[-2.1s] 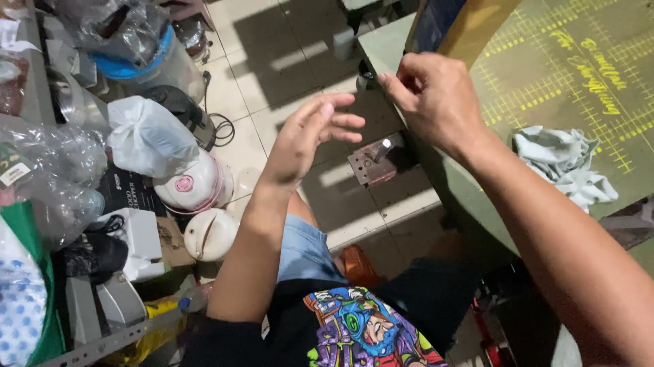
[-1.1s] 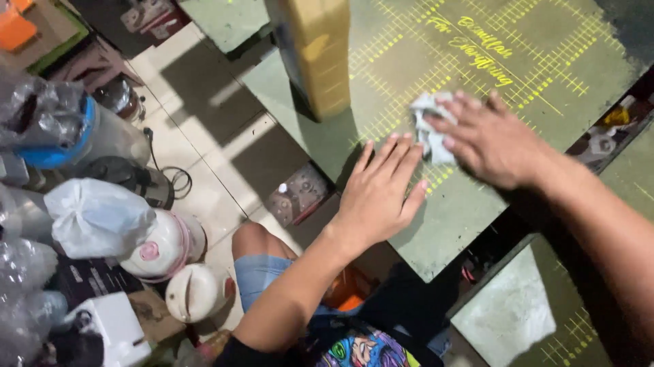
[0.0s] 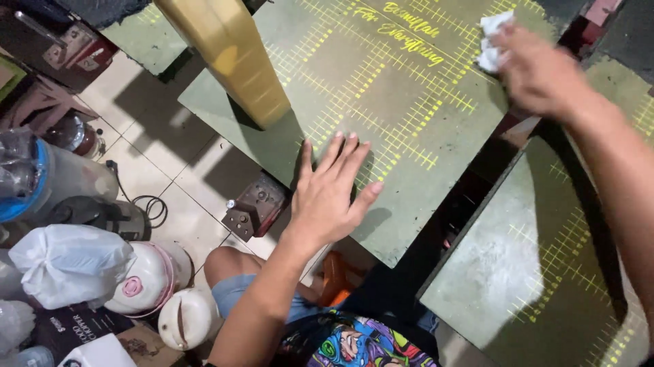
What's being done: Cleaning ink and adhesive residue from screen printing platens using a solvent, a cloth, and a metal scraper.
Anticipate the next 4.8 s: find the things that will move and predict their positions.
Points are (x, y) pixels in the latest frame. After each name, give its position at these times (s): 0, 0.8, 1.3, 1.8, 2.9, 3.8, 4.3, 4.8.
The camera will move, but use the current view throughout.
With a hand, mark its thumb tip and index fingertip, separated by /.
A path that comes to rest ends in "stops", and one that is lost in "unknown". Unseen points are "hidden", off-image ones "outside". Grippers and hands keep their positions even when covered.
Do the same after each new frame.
white cloth rag: (495, 43) (391, 214) (413, 113) (435, 55) (381, 93) (453, 123) (444, 154) (421, 151)
gold plastic solvent bottle: (227, 56) (227, 56) (227, 56) (268, 52) (246, 50) (185, 3) (173, 14) (156, 29)
left hand: (379, 184)/(368, 142) (287, 213)/(289, 176) (265, 90)/(146, 26) (292, 106)/(222, 3) (248, 102)/outside outside unknown
right hand: (508, 62)/(488, 35) (404, 187)/(395, 179) (415, 142)/(400, 98) (452, 2)/(439, 14) (382, 77)/(362, 58) (450, 70)/(441, 78) (463, 180)/(443, 157) (446, 168)/(422, 145)

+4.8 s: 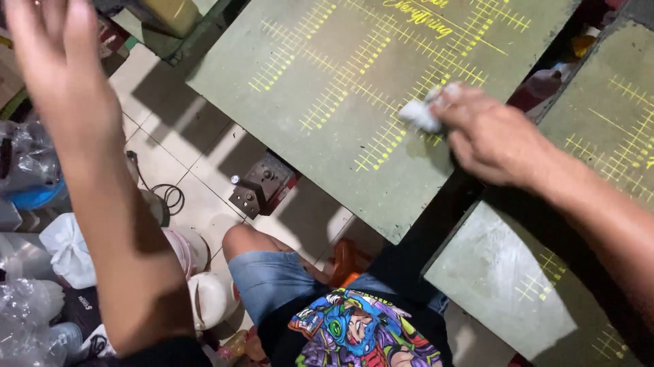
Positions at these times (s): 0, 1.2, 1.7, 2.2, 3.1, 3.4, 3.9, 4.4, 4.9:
white cloth rag: (424, 112) (467, 81) (432, 75) (509, 53) (469, 97) (398, 194) (386, 183) (281, 84) outside
left hand: (82, 29)/outside (374, 145)/(381, 110) (376, 148)/(383, 110) (384, 156)/(386, 114) (354, 154)/(368, 92) (343, 153)/(351, 82) (228, 218)/(262, 130) (137, 208)/(166, 165) (224, 56)/(207, 21)
right hand: (453, 137)/(429, 114) (476, 99)/(460, 48) (429, 108)/(418, 76) (521, 73)/(507, 51) (471, 125)/(471, 114) (416, 222)/(393, 218) (383, 234)/(343, 211) (249, 103)/(241, 66) (286, 25)/outside

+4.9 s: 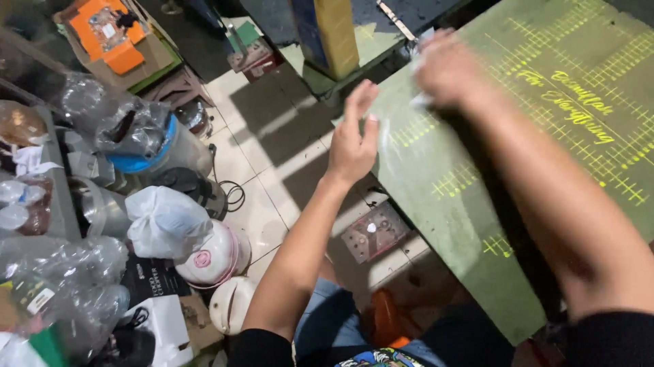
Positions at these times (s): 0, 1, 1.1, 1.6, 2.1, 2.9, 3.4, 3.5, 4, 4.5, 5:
white cloth rag: (421, 69) (476, 214) (466, 214) (556, 51) (562, 139) (509, 35) (493, 1) (491, 7) outside outside (553, 5)
left hand: (371, 119)/(366, 87) (431, 156)/(432, 119) (427, 148)/(427, 114) (423, 136)/(422, 112) (420, 137)/(420, 117) (441, 144)/(433, 107) (477, 100)/(479, 64) (474, 100)/(479, 64) (480, 93)/(479, 63) (483, 93)/(481, 61) (466, 78)/(456, 56)
right hand: (415, 95)/(414, 68) (477, 264)/(456, 229) (469, 259)/(440, 234) (557, 55)/(555, 48) (563, 178)/(548, 160) (501, 46)/(502, 25) (499, 3)/outside (495, 24)/(491, 9) outside outside (441, 122)/(441, 115)

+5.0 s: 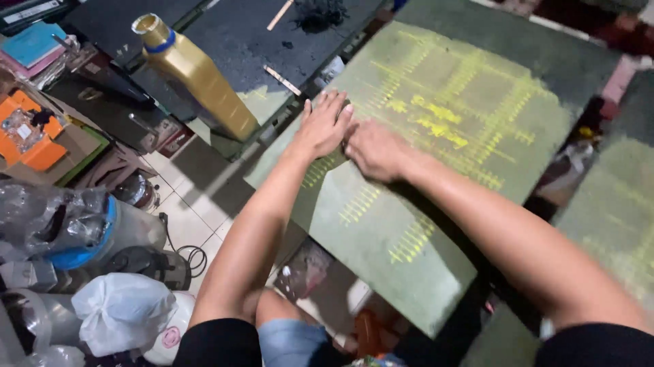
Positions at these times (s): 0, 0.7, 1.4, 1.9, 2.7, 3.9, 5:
white cloth rag: (407, 35) (458, 53) (322, 262) (409, 120) (299, 174) (392, 195) (318, 232)
left hand: (352, 109)/(343, 92) (337, 186)/(332, 158) (248, 160)/(265, 129) (317, 183)/(317, 161) (229, 167)/(245, 150) (242, 196)/(254, 175) (310, 191)/(311, 172)
right hand: (341, 151)/(342, 143) (467, 58)/(462, 38) (318, 252)/(292, 254) (397, 118)/(408, 86) (310, 147)/(315, 158) (368, 186)/(369, 173) (313, 227)/(329, 216)

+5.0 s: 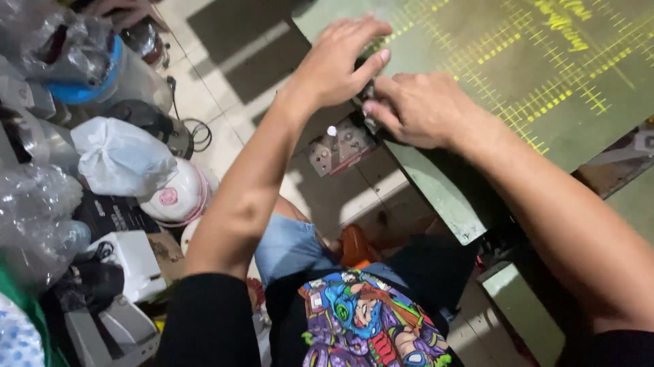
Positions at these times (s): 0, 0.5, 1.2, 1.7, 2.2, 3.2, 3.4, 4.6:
white cloth rag: (370, 110) (443, 199) (409, 158) (385, 129) hidden hidden (298, 26) hidden
left hand: (383, 50)/(389, 29) (391, 58)/(397, 27) (396, 63)/(397, 30) (395, 56)/(400, 30) (231, 22)/outside (215, 35)/(248, 15) (250, 25)/(267, 6) (363, 12)/outside
right hand: (368, 101)/(387, 96) (438, 218)/(440, 212) (384, 149)/(387, 156) (394, 165)/(396, 169) (384, 145)/(391, 146) (295, 40)/(299, 31) (290, 4)/outside outside

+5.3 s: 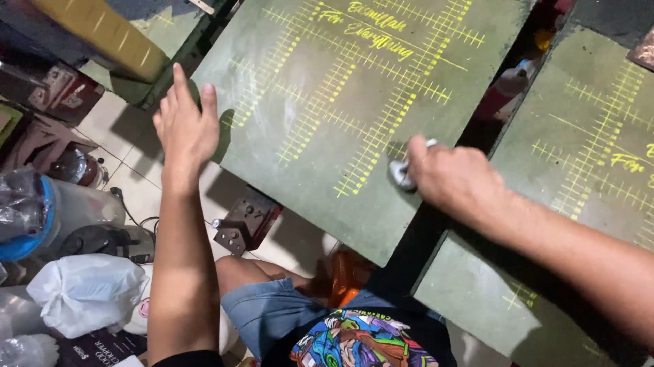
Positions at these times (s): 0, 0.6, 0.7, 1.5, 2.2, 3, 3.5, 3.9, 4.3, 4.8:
white cloth rag: (407, 169) (498, 26) (490, 29) (407, 140) outside (314, 70) outside outside outside hidden
left hand: (206, 83)/(173, 63) (203, 85)/(179, 63) (206, 84)/(180, 59) (239, 99)/(206, 70) (158, 194)/(164, 149) (286, 126)/(279, 85) (274, 121)/(276, 74) (277, 122)/(277, 75) (272, 113)/(276, 71) (264, 92)/(245, 62)
right hand: (415, 160)/(426, 158) (498, 47)/(507, 48) (500, 42)/(510, 40) (414, 146)/(428, 142) outside (316, 64)/(323, 63) outside (299, 13)/(318, 27) outside (308, 142)/(316, 135)

